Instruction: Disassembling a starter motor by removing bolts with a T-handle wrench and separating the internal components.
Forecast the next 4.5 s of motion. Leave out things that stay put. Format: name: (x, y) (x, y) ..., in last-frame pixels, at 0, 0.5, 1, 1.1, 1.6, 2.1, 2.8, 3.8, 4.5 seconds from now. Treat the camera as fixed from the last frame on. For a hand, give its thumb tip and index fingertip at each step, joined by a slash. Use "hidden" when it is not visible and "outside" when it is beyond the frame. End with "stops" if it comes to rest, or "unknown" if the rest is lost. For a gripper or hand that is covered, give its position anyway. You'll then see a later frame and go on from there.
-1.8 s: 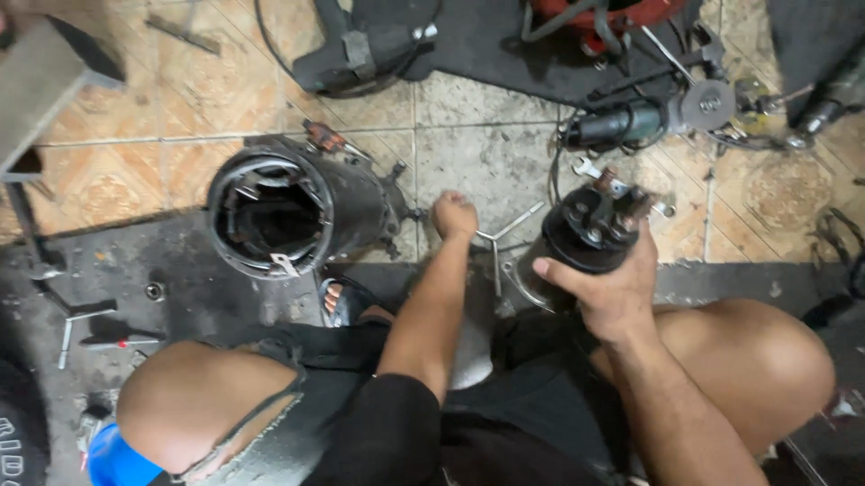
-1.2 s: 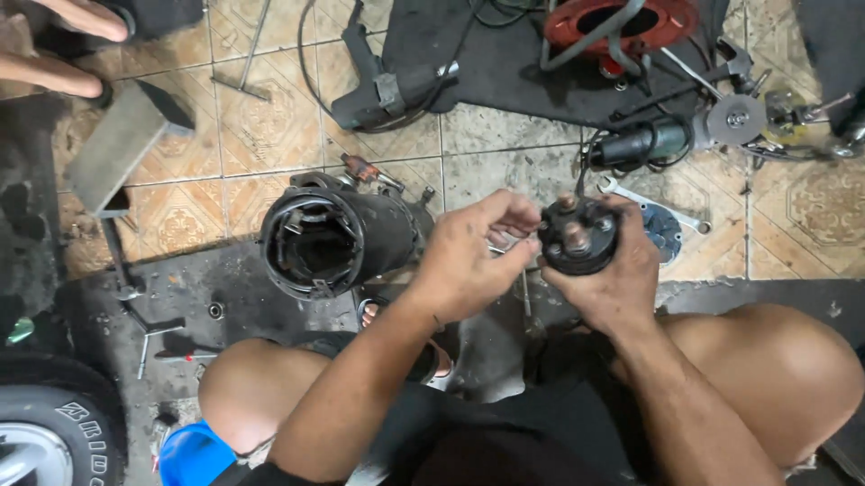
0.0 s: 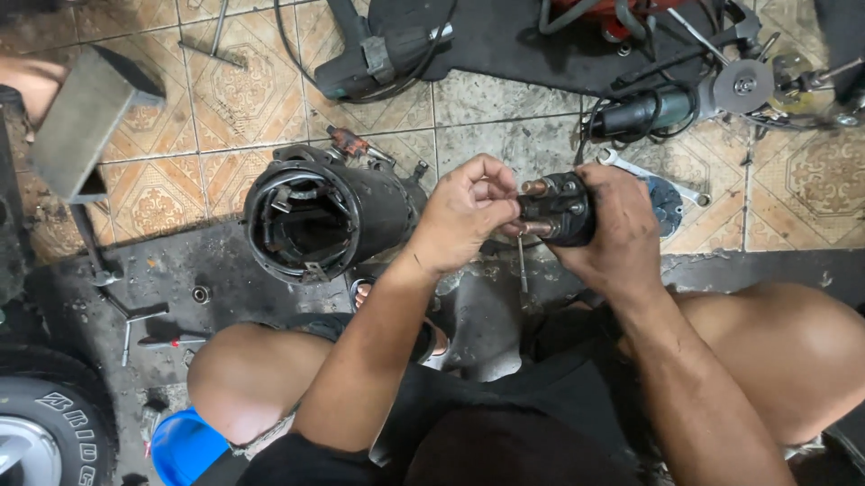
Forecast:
starter solenoid with black cap and copper terminals: (558, 209) (561, 212) (638, 201) (646, 191) (597, 221) (564, 217) (671, 149) (574, 210) (577, 185)
chrome Y-shaped socket wrench: (520, 243) (520, 243) (520, 243) (520, 243) (508, 242) (497, 241) hidden (513, 217) (533, 170)
left hand: (519, 207)/(512, 184) (520, 213)/(517, 185) (475, 188)/(474, 187) (474, 185)/(474, 181) (505, 249)/(506, 245) (509, 263)/(496, 249) (492, 190)/(481, 177) (496, 226)/(504, 208) (497, 148)/(491, 156)
right hand: (546, 223)/(578, 180) (579, 220)/(571, 172) (603, 199)/(641, 171) (649, 184)/(641, 157) (590, 233)/(583, 184) (522, 241)/(575, 175) (613, 152)/(705, 106) (565, 236)/(580, 170) (568, 208)/(600, 151)

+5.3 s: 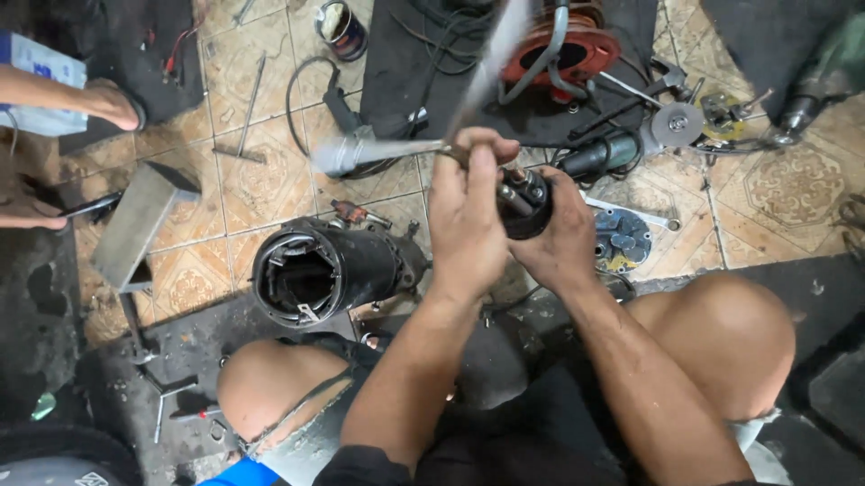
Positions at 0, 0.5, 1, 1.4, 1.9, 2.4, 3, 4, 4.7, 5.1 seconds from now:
starter solenoid with black cap and copper terminals: (524, 204) (530, 212) (524, 216) (520, 218) (520, 213) (523, 212) (524, 222) (521, 218) (519, 210) (510, 208)
chrome Y-shaped socket wrench: (447, 144) (472, 167) (465, 149) (474, 167) (436, 190) (440, 200) (486, 161) (466, 160) (469, 171) (436, 173)
left hand: (480, 146)/(494, 146) (456, 212)/(520, 150) (491, 172)/(503, 152) (496, 184)/(510, 161) (458, 210)/(494, 142) (470, 174)/(492, 196) (527, 179)/(508, 158) (465, 176)/(499, 131) (492, 179)/(503, 148) (493, 164)/(487, 149)
right hand: (504, 233)/(534, 177) (492, 237)/(531, 180) (491, 242)/(530, 183) (493, 245)/(525, 185) (489, 245)/(525, 188) (490, 239)/(530, 183) (485, 250)/(525, 190) (486, 238)/(524, 185) (490, 233)/(527, 178) (487, 242)/(520, 182)

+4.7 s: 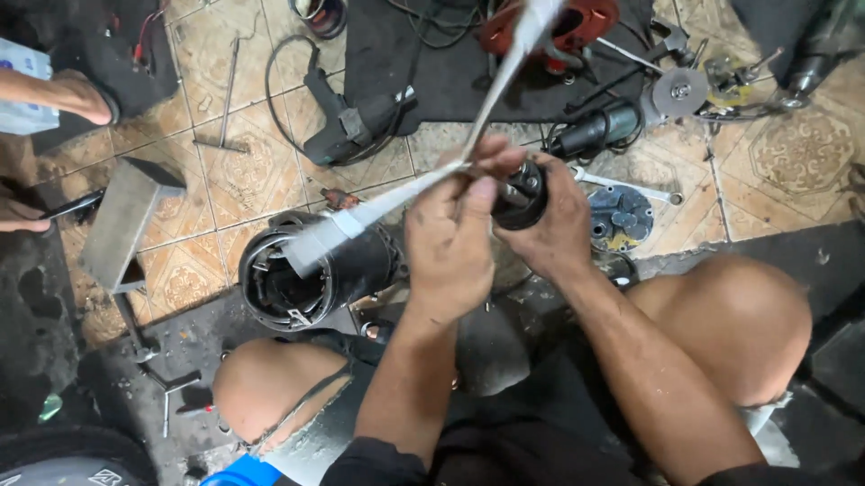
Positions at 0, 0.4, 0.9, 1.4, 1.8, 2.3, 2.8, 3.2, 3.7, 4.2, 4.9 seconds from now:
starter solenoid with black cap and copper terminals: (520, 196) (511, 194) (513, 212) (523, 210) (519, 198) (516, 206) (498, 211) (496, 209) (495, 206) (505, 230) (524, 248)
chrome Y-shaped socket wrench: (464, 162) (428, 165) (477, 164) (487, 173) (493, 194) (455, 195) (401, 182) (368, 193) (431, 221) (460, 233) (469, 241)
left hand: (489, 170)/(500, 135) (489, 153)/(483, 136) (506, 188)/(505, 172) (511, 192)/(535, 172) (523, 204)/(502, 194) (493, 197)/(500, 160) (462, 154)/(448, 187) (385, 136)/(409, 189) (459, 198)/(459, 183) (481, 232)/(476, 226) (487, 244)/(481, 245)
right hand: (490, 221)/(528, 161) (487, 230)/(521, 166) (473, 238)/(510, 174) (476, 229)/(507, 182) (500, 224)/(515, 170) (478, 218)/(509, 171) (478, 241)/(503, 183) (483, 239)/(505, 179) (501, 240)/(515, 183) (513, 251)/(514, 215) (517, 241)/(517, 226)

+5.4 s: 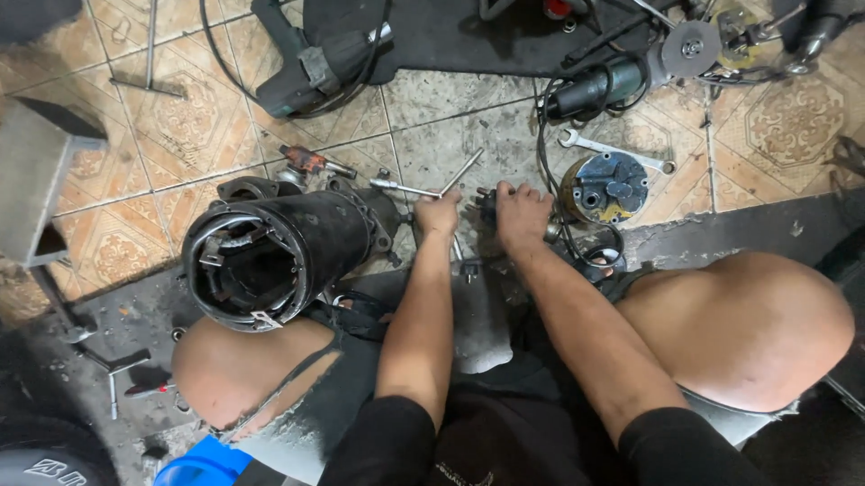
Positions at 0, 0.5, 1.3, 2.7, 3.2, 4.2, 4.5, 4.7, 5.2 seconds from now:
starter solenoid with black cap and copper terminals: (503, 212) (522, 175) (504, 219) (498, 222) (521, 187) (514, 196) (528, 195) (532, 193) (500, 204)
chrome Y-shaped socket wrench: (441, 197) (441, 163) (372, 275) (417, 244) (436, 175) (436, 163) (458, 172) (481, 184) (468, 217)
left hand: (455, 194)/(450, 197) (449, 158)/(449, 157) (394, 233)/(426, 208) (460, 234)/(446, 207) (492, 144)/(443, 130) (436, 136)/(484, 168) (413, 207)/(516, 131) (403, 188)/(540, 170) (474, 152)/(466, 97)
right hand: (510, 214)/(512, 193) (524, 202)/(540, 168) (481, 237)/(514, 185) (470, 237)/(499, 188) (518, 201)/(539, 158) (474, 211)/(519, 169) (484, 210)/(532, 164) (483, 214)/(533, 165) (477, 221)/(512, 168)

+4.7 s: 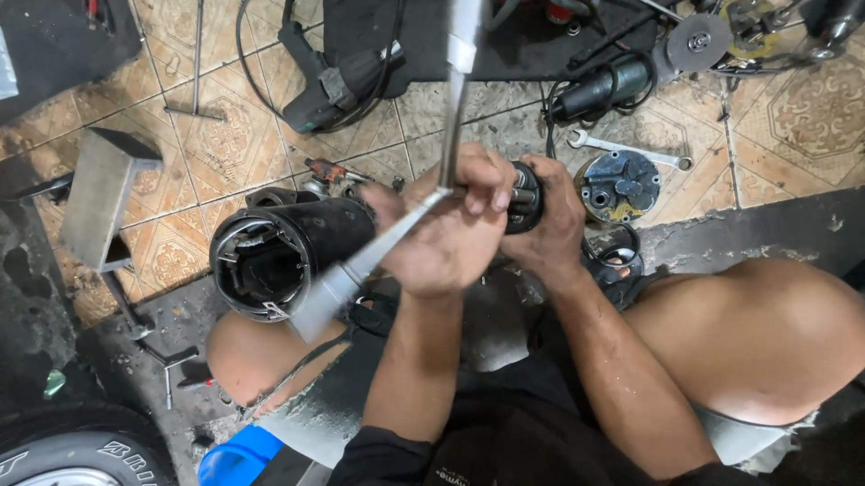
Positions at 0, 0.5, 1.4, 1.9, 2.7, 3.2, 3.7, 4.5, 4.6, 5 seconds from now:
starter solenoid with black cap and copper terminals: (522, 197) (489, 208) (487, 211) (497, 212) (505, 208) stops
chrome Y-shaped socket wrench: (445, 190) (429, 220) (416, 223) (420, 228) (416, 243) (427, 246) (394, 273) (448, 235) (457, 233) (421, 249)
left hand: (375, 196)/(499, 175) (434, 161)/(415, 114) (393, 215)/(401, 203) (421, 193)/(412, 211) (431, 235)/(464, 247) (468, 230)/(468, 216) (413, 221)/(465, 247) (468, 249)/(474, 168) (418, 255)/(479, 171) (421, 218)/(485, 219)
right hand: (476, 218)/(522, 170) (470, 225)/(498, 173) (463, 230)/(493, 184) (477, 227)/(505, 178) (479, 227)/(514, 175) (478, 222)/(506, 183) (492, 210)/(512, 174) (476, 230)/(499, 185) (472, 235)/(502, 185) (470, 230)/(509, 178)

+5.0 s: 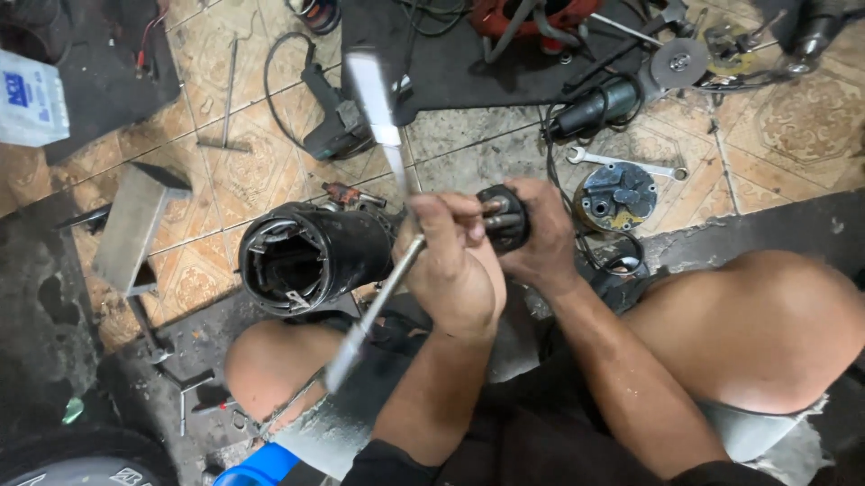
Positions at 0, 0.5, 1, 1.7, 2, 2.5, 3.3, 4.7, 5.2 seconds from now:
starter solenoid with black cap and copper terminals: (504, 219) (526, 223) (521, 217) (505, 229) (495, 230) (518, 226) hidden (518, 227) hidden
chrome Y-shaped socket wrench: (422, 236) (480, 214) (463, 210) (467, 222) (432, 253) (465, 226) (503, 216) (445, 197) (497, 222)
left hand: (422, 207)/(479, 209) (415, 269)/(522, 209) (488, 234)/(502, 201) (466, 239)/(511, 217) (453, 221)/(479, 248) (452, 274)/(504, 239) (528, 249)/(539, 224) (499, 205)/(504, 185) (465, 216)/(550, 211)
right hand: (472, 237)/(506, 186) (478, 233)/(516, 189) (475, 232)/(512, 189) (459, 256)/(493, 199) (457, 252)/(493, 198) (471, 246)/(507, 196) (480, 232)/(506, 199) (480, 222)/(509, 193) (483, 229)/(507, 219)

